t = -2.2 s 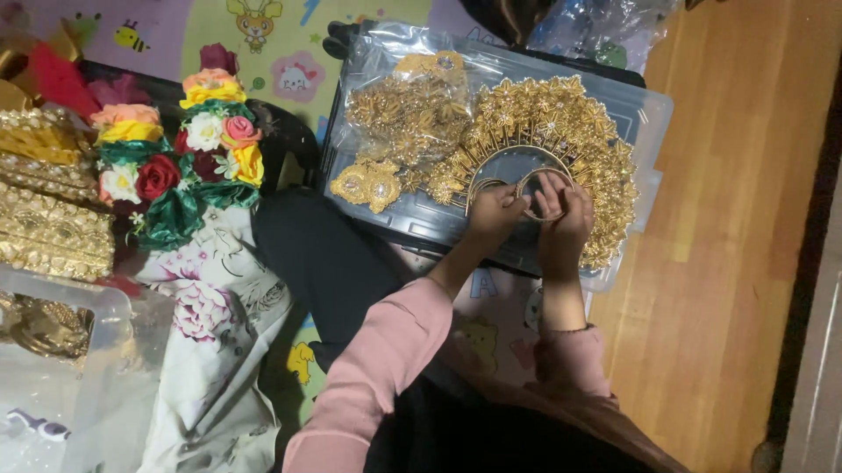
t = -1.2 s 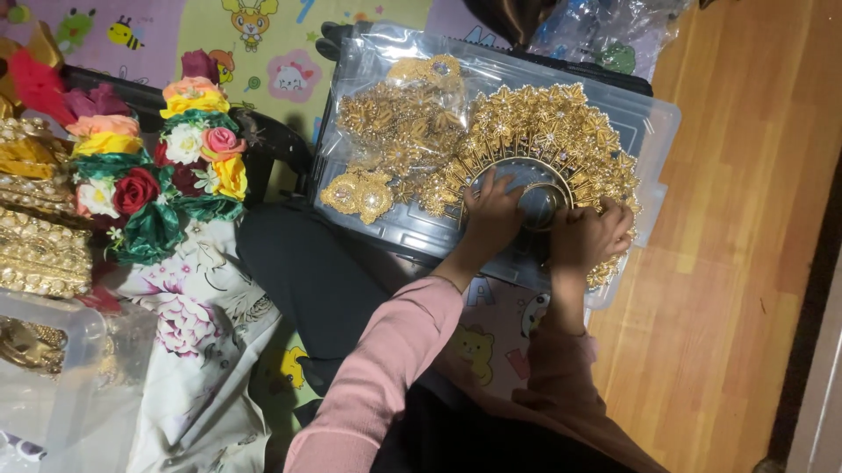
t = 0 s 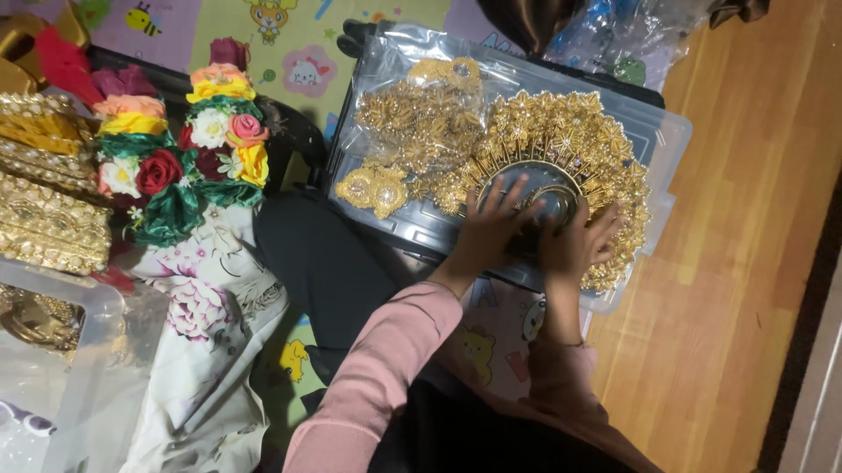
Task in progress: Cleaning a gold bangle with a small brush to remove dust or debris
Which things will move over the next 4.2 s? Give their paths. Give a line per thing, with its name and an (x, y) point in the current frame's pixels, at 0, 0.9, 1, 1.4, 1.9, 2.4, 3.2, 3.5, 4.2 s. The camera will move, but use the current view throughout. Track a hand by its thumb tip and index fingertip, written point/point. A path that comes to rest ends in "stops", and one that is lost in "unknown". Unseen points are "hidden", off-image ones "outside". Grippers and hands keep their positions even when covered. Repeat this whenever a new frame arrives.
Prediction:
left hand: (525, 229)/(546, 199) (510, 209)/(518, 190) (511, 209)/(524, 188) (448, 194)/(427, 147) (180, 269)/(97, 251) outside outside outside outside
right hand: (547, 215)/(580, 198) (542, 221)/(564, 202) (535, 214)/(560, 193) (459, 190)/(498, 155) (193, 272)/(168, 234) outside outside outside outside

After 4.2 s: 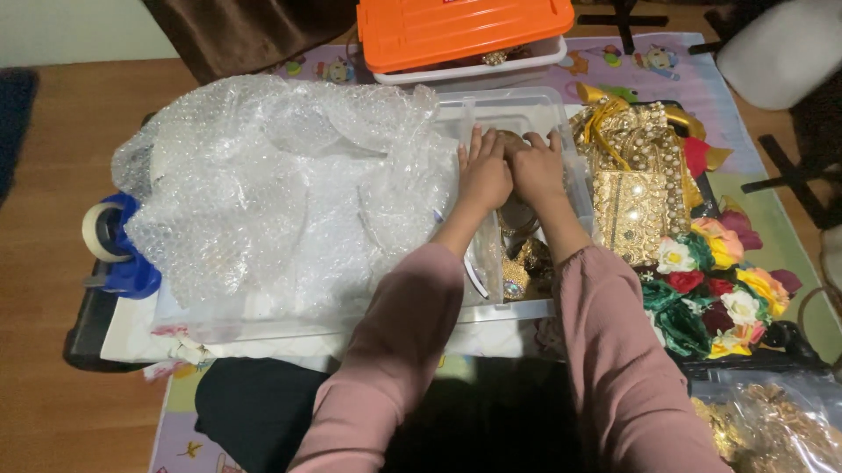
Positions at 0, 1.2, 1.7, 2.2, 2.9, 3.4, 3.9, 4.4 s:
wide textured gold bangle: (510, 143) (458, 130) (462, 134) (466, 137) (475, 132) stops
purple and white toothbrush: (472, 272) (472, 272) (464, 252) (493, 175) (492, 147) (484, 148) stops
left hand: (502, 165)/(499, 137) (427, 111)/(449, 105) (432, 122)/(445, 95) (422, 120)/(444, 98) (456, 138)/(452, 112) (441, 129)/(446, 112) (432, 126)/(442, 111) (432, 128)/(439, 112)
right hand: (517, 159)/(510, 157) (463, 203)/(470, 202) (460, 250)/(468, 240) (501, 192)/(502, 198) (517, 155)/(499, 153) (501, 162)/(496, 141) (496, 170)/(493, 154) (499, 168)/(495, 150)

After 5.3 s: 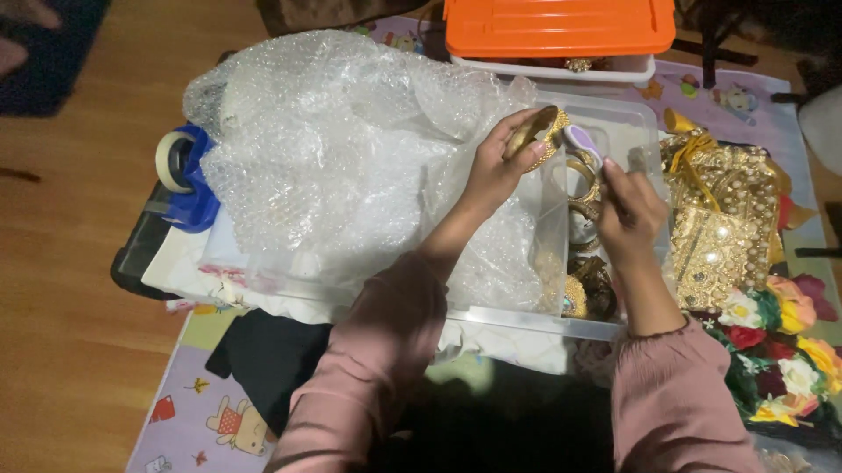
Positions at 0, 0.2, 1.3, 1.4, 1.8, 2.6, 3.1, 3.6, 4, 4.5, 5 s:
purple and white toothbrush: (601, 167) (602, 153) (604, 162) (607, 174) (600, 168) (614, 167) (599, 166) (589, 162) (597, 162) (583, 177) (596, 165)
left hand: (547, 145)/(539, 109) (547, 151)/(542, 116) (532, 149)/(545, 117) (532, 149)/(544, 117) (533, 151)/(547, 120) (545, 157)/(543, 114) (549, 161)/(540, 113) (550, 162)/(537, 115) (543, 169)/(544, 109) stops
right hand: (603, 181)/(604, 162) (607, 170)/(602, 154) (604, 174)/(605, 158) (606, 182)/(604, 169) (601, 180)/(600, 166) (616, 178)/(614, 160) (606, 178)/(602, 164) (598, 178)/(591, 165) (606, 176)/(597, 165) (598, 185)/(585, 176) (602, 176)/(598, 162)

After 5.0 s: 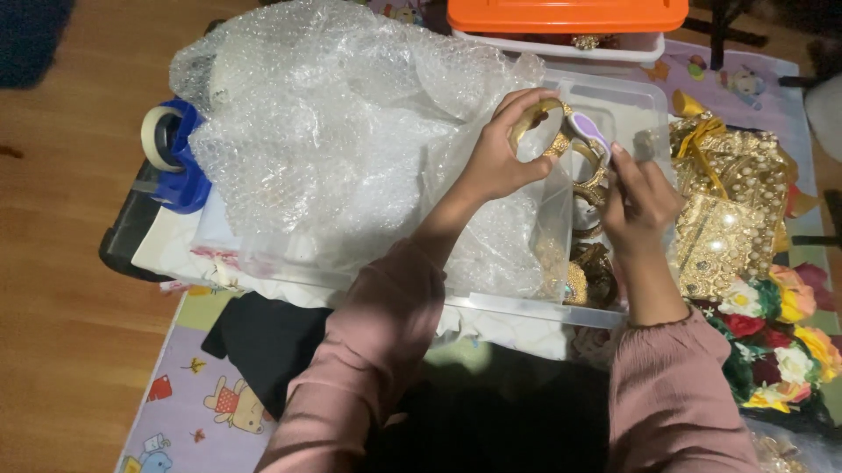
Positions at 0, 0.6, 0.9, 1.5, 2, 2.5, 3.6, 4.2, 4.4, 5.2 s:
purple and white toothbrush: (609, 151) (625, 161) (617, 161) (618, 155) (592, 167) (602, 159) (600, 171) (603, 168) (612, 160) (618, 155)
left hand: (550, 160)/(555, 94) (557, 159)/(556, 96) (555, 158)/(558, 96) (551, 162)/(560, 98) (544, 155)/(557, 97) (543, 159)/(558, 93) (571, 169)/(570, 96) (559, 167)/(568, 104) (557, 169)/(569, 107) (557, 164)/(564, 95)
right hand: (615, 163)/(612, 148) (622, 168)/(621, 161) (618, 172)/(616, 162) (619, 169)/(612, 156) (592, 180)/(591, 163) (604, 172)/(602, 156) (601, 184)/(596, 169) (606, 171)/(602, 167) (614, 163)/(611, 158) (623, 155)/(620, 156)

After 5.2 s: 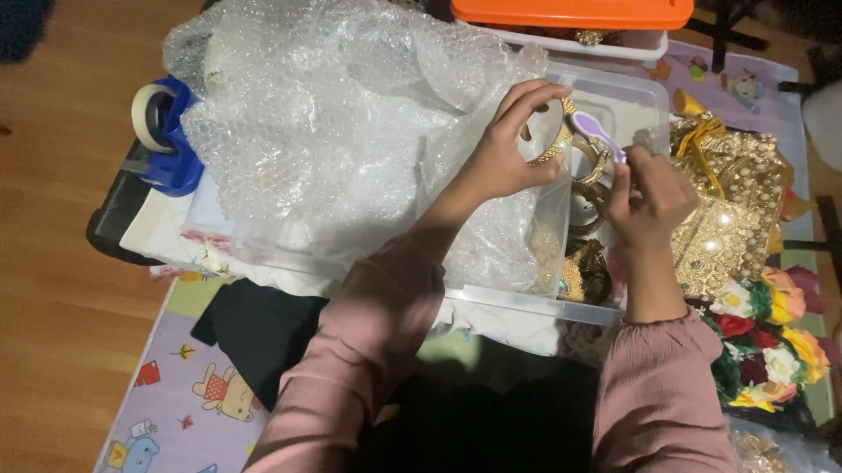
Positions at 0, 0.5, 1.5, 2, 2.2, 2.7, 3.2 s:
purple and white toothbrush: (618, 154) (596, 165) (608, 165) (620, 164) (609, 165) (606, 170) (605, 175)
left hand: (557, 161)/(566, 91) (555, 166)/(567, 95) (559, 167)/(569, 104) stops
right hand: (623, 154)/(620, 155) (602, 166)/(600, 162) (609, 168)/(605, 164) (617, 166)/(612, 168) (609, 164)/(603, 166) (607, 169)/(605, 170) (608, 176)/(608, 177)

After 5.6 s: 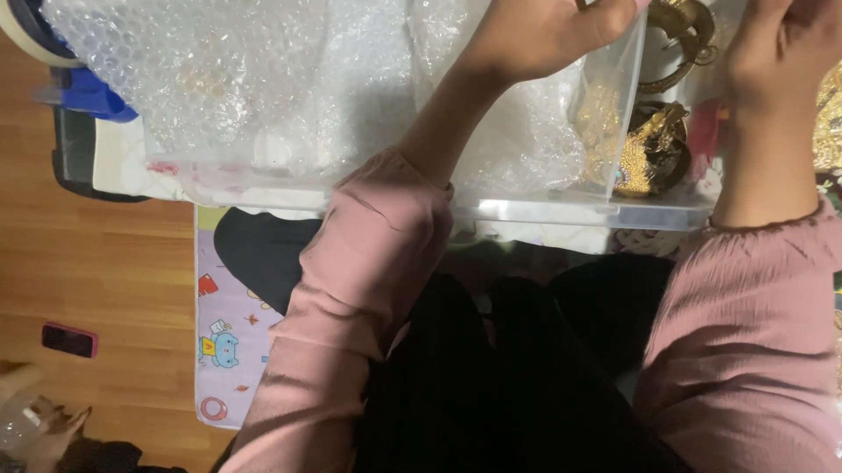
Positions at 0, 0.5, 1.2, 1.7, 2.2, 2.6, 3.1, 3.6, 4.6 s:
wide textured gold bangle: hidden hidden (623, 56) (566, 129) (565, 132) (567, 146) (562, 147) (562, 150) (561, 155)
purple and white toothbrush: hidden hidden (743, 62) (690, 151) (687, 144) (660, 176) (682, 146) (673, 165) (669, 171)

